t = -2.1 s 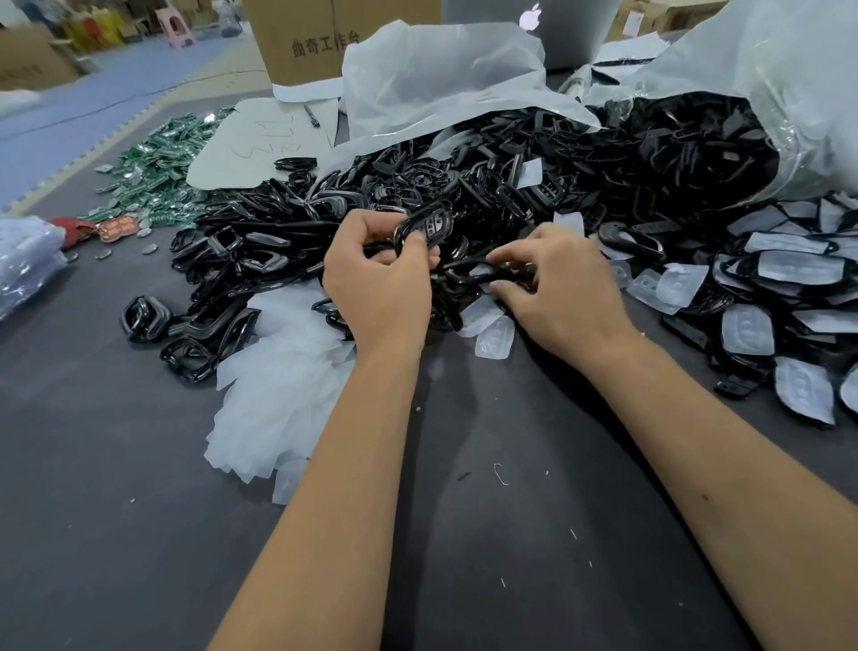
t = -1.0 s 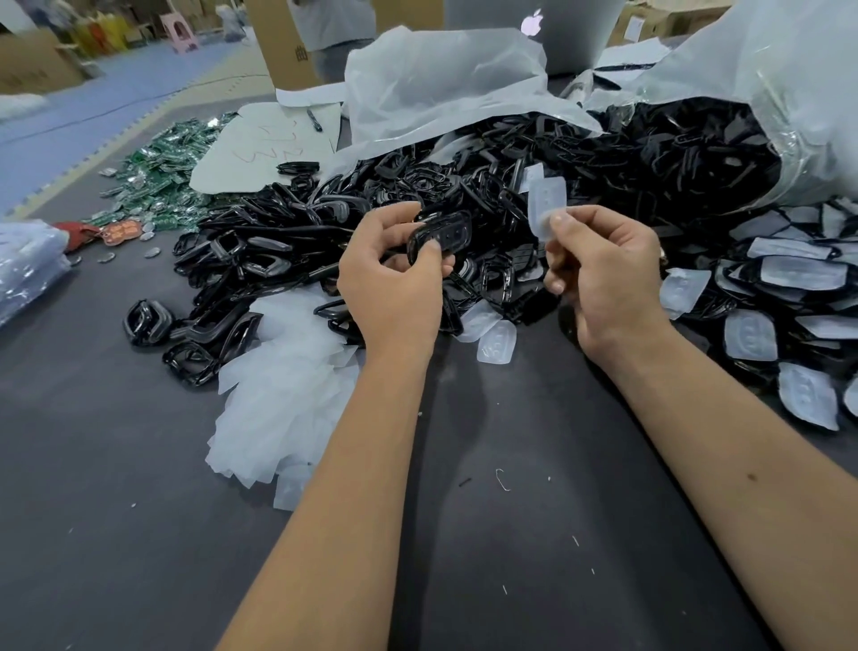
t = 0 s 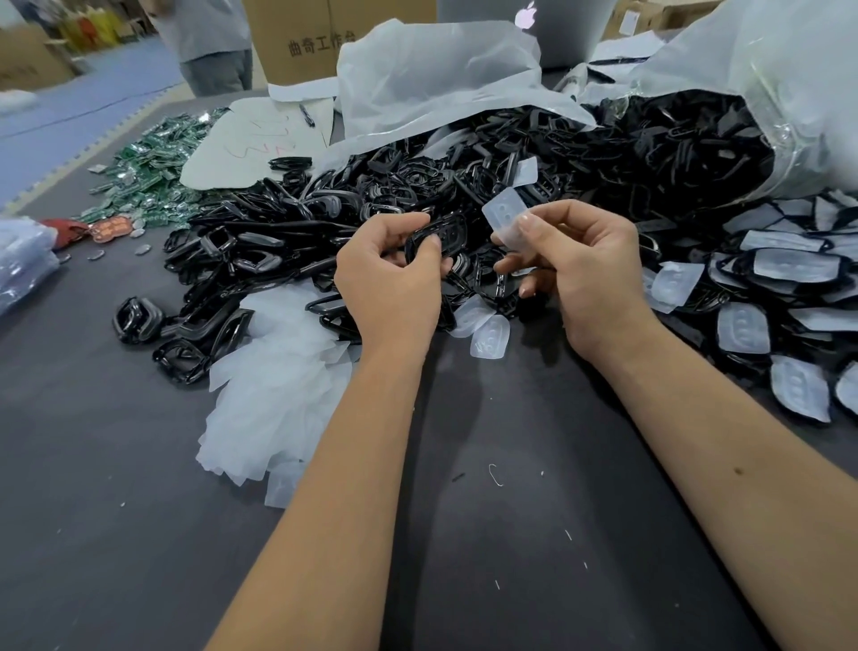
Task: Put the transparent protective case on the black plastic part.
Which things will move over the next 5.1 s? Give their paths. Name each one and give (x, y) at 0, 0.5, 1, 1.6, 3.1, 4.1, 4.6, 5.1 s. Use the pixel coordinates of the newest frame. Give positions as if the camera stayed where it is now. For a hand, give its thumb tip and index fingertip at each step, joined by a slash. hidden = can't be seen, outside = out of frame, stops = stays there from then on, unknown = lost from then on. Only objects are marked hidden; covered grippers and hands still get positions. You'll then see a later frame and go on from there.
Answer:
black key fob shell: (437, 238) (435, 237) (435, 237) (443, 237) (462, 240) (477, 246) stops
translucent silicone cover: (508, 219) (576, 211) (520, 218) (504, 224) (506, 222) (487, 241) stops
left hand: (427, 244)/(426, 225) (426, 241)/(424, 223) (423, 242)/(421, 225) (434, 239)/(435, 222) (448, 245)/(450, 225) (438, 257)/(470, 236) (444, 258)/(475, 232) (468, 251)/(471, 232)
right hand: (521, 220)/(516, 229) (523, 259)/(523, 238) (533, 226)/(536, 229) (499, 243)/(515, 231) (513, 223)/(527, 219) (495, 235)/(510, 237) (489, 238)/(519, 240) (483, 240)/(516, 238)

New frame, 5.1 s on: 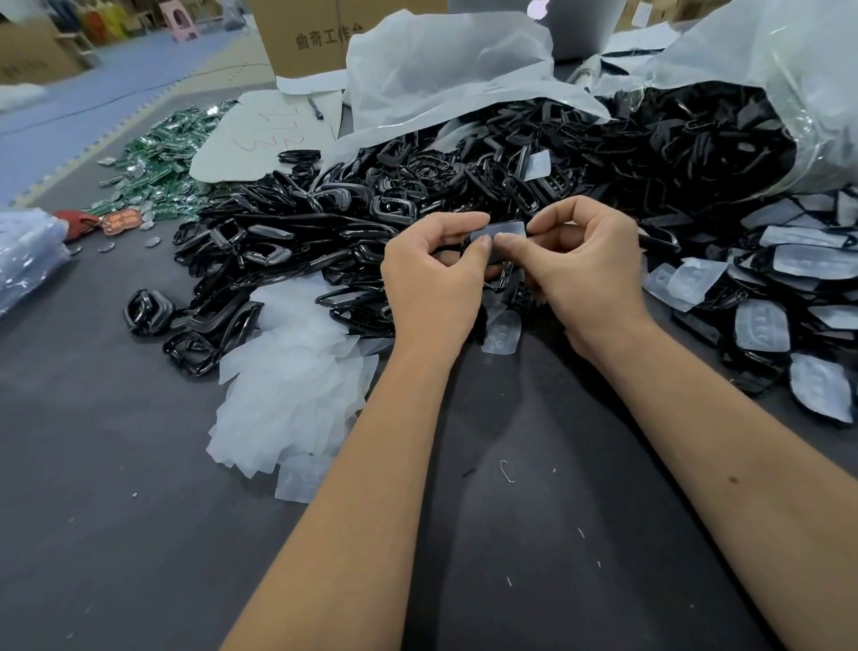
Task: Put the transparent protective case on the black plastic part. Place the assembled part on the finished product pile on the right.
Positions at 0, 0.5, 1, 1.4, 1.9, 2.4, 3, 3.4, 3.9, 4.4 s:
black key fob shell: (495, 243) (493, 243) (493, 240) (503, 238) (492, 246) (488, 239) (483, 221) (485, 231) (485, 240) (547, 230)
translucent silicone cover: (499, 238) (496, 242) (494, 239) (503, 238) (493, 245) (473, 234) hidden hidden hidden hidden
left hand: (479, 245)/(484, 226) (477, 244)/(486, 224) (487, 240)/(485, 225) (494, 241)/(493, 227) (486, 248)/(485, 228) (460, 243)/(461, 229) (466, 218)/(469, 213) (470, 220)/(470, 220) (470, 227)/(475, 211) (527, 239)/(532, 223)
right hand: (496, 234)/(529, 232) (511, 229)/(519, 236) (505, 230)/(519, 239) (514, 231)/(522, 236) (517, 228)/(518, 234) (498, 239)/(488, 226) (497, 236)/(496, 244) (509, 241)/(507, 205) (504, 253)/(500, 208) (582, 248)/(561, 202)

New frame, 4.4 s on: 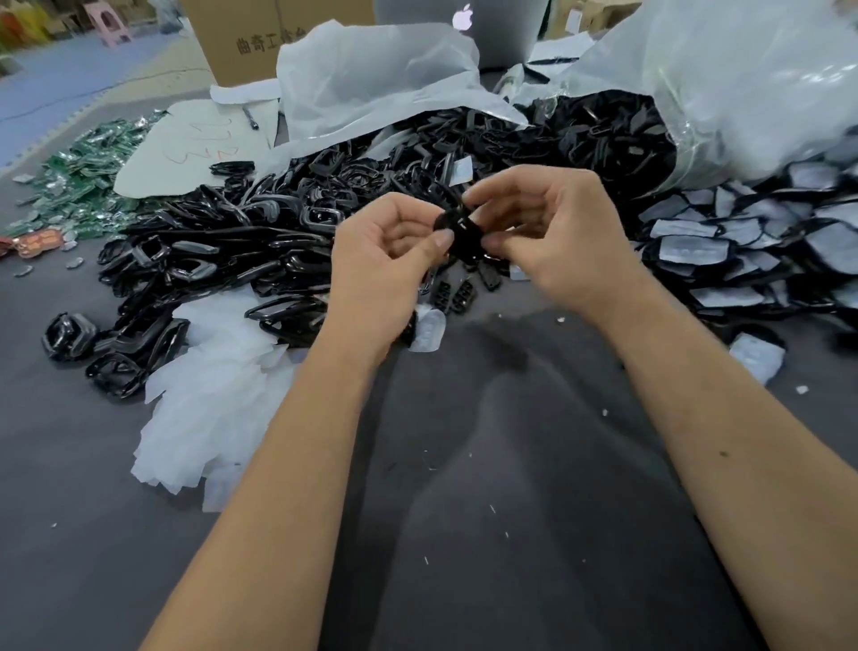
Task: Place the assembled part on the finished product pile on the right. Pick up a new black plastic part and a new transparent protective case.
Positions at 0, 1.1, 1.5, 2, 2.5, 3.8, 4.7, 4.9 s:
black key fob shell: (461, 234) (681, 248) stops
black key fob shell: hidden hidden (467, 222) (418, 250) (385, 235) (382, 241) (367, 242) (381, 242)
left hand: (444, 242)/(444, 228) (346, 320)/(362, 293) (406, 268)/(386, 249) (409, 233)/(418, 246) (387, 247)/(370, 237) (355, 239)/(354, 240) (373, 225)/(375, 227) (383, 237)/(374, 227)
right hand: (495, 249)/(471, 207) (360, 331)/(373, 290) (464, 226)/(464, 231) (421, 240)/(423, 255) (477, 255)/(468, 236) (435, 249)/(432, 222) (432, 242)/(430, 218) (430, 241)/(436, 224)

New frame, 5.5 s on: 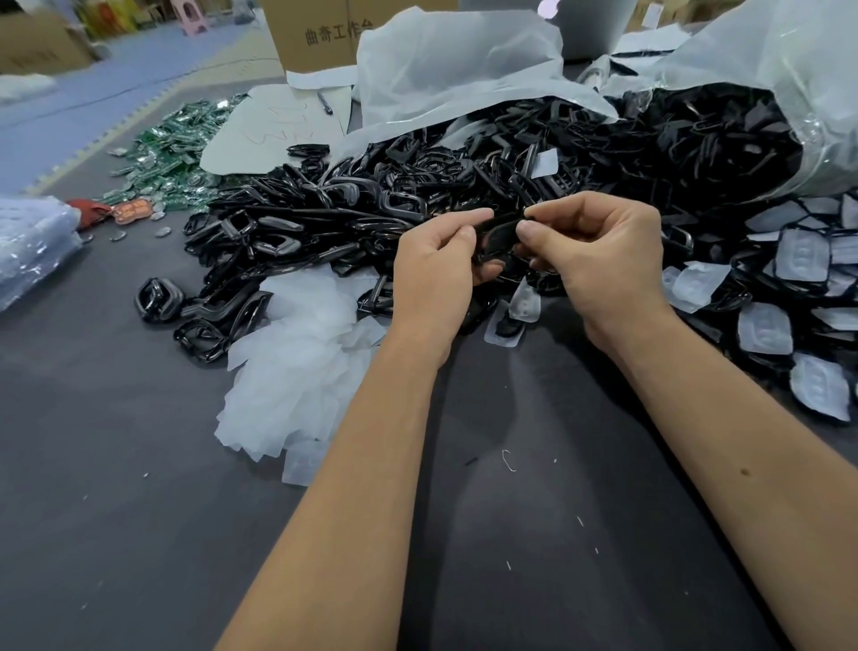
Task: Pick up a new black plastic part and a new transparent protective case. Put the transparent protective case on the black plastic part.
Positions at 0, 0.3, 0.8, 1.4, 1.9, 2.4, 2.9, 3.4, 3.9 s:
black key fob shell: (492, 238) (495, 239) (494, 233) (374, 207) (348, 189) (448, 214) (469, 219) (395, 192) (459, 214)
black button insert: (503, 238) (502, 240) (499, 233) (381, 210) (354, 189) (454, 214) (474, 219) (399, 191) (465, 211)
clump of translucent silicone covers: (292, 369) (292, 369) (292, 369) (292, 369) (321, 371) (422, 373) (470, 351) (433, 374) (495, 373)
left hand: (461, 237)/(491, 218) (469, 238)/(500, 220) (488, 244)/(498, 225) (368, 217)/(376, 197) (342, 205)/(343, 182) (442, 227)/(447, 206) (468, 229)/(468, 209) (395, 203)/(393, 184) (458, 224)/(459, 203)
right hand: (520, 227)/(528, 221) (517, 229)/(525, 223) (503, 239)/(517, 230) (396, 307)/(431, 293) (337, 399)/(325, 377) (472, 344)/(466, 335) (546, 288)/(519, 291) (423, 380)/(415, 335) (496, 290)/(498, 316)

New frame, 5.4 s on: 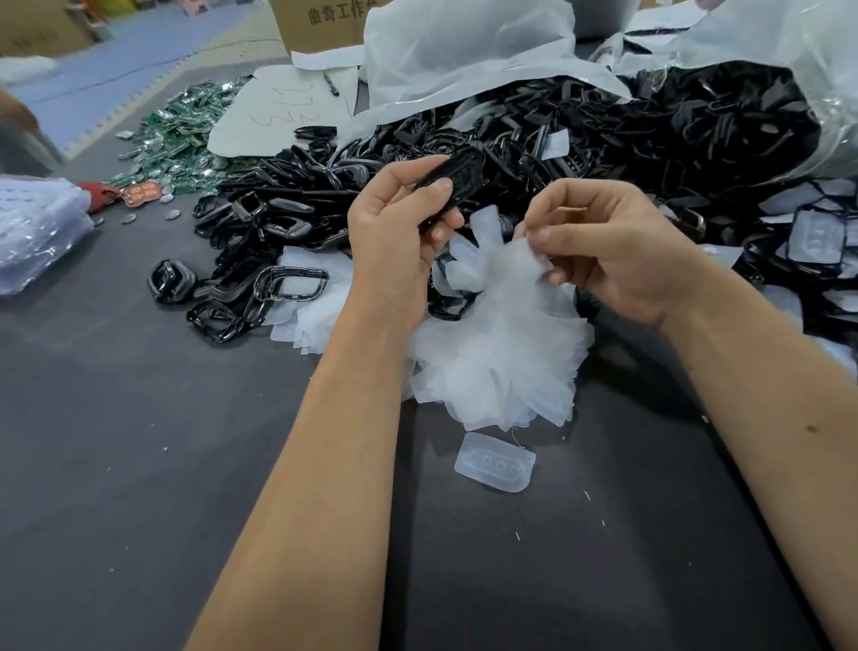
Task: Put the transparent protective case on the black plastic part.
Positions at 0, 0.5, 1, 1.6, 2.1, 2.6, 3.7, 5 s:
black key fob shell: (452, 184) (449, 187) (442, 190) (463, 187) (487, 217) (470, 227) (481, 217) (496, 225)
black button insert: (457, 181) (454, 184) (448, 187) (468, 184) (494, 217) (476, 227) hidden hidden
clump of translucent silicone covers: (507, 341) (497, 355) stops
translucent silicone cover: hidden (463, 277) (466, 276) (522, 209) (540, 209) (548, 196) (507, 213) (500, 223)
left hand: (446, 196)/(446, 173) (444, 200)/(443, 177) (438, 201)/(440, 177) (454, 200)/(460, 175) (478, 226)/(490, 205) (464, 233)/(483, 204) (471, 225)/(489, 193) (492, 227)/(499, 205)
right hand: (527, 244)/(533, 232) (490, 290)/(487, 275) (451, 299)/(459, 267) (527, 223)/(561, 219) (507, 222)/(520, 220) (520, 214)/(528, 202) (527, 201)/(523, 205) (518, 202)/(537, 219)

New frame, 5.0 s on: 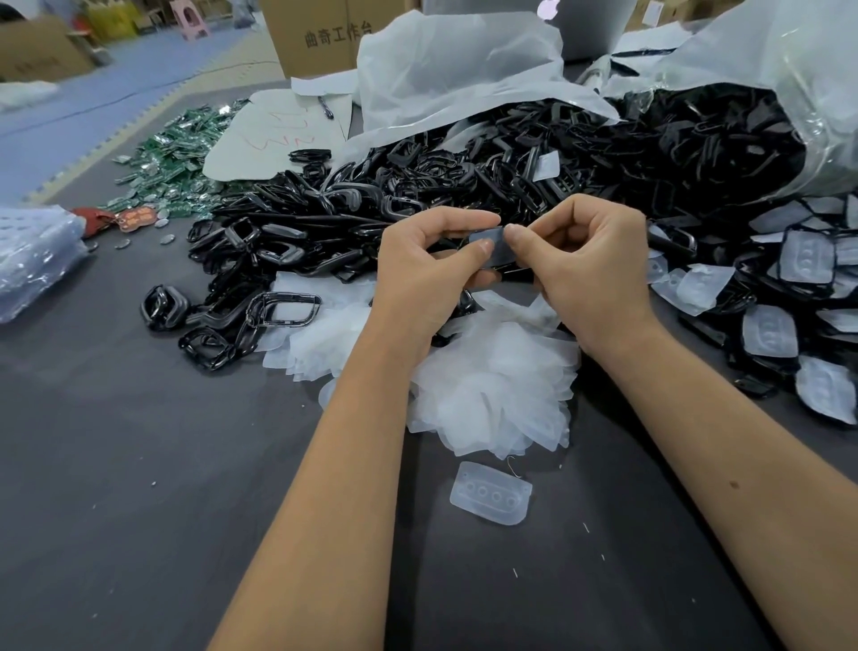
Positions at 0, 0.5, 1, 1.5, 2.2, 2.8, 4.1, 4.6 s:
right hand: (510, 226)/(528, 243) (510, 223)/(513, 236) (517, 234)/(513, 248) (504, 237)/(510, 245) (540, 211)/(530, 217) (510, 234)/(510, 237) (515, 230)/(507, 243) (508, 232)/(508, 245)

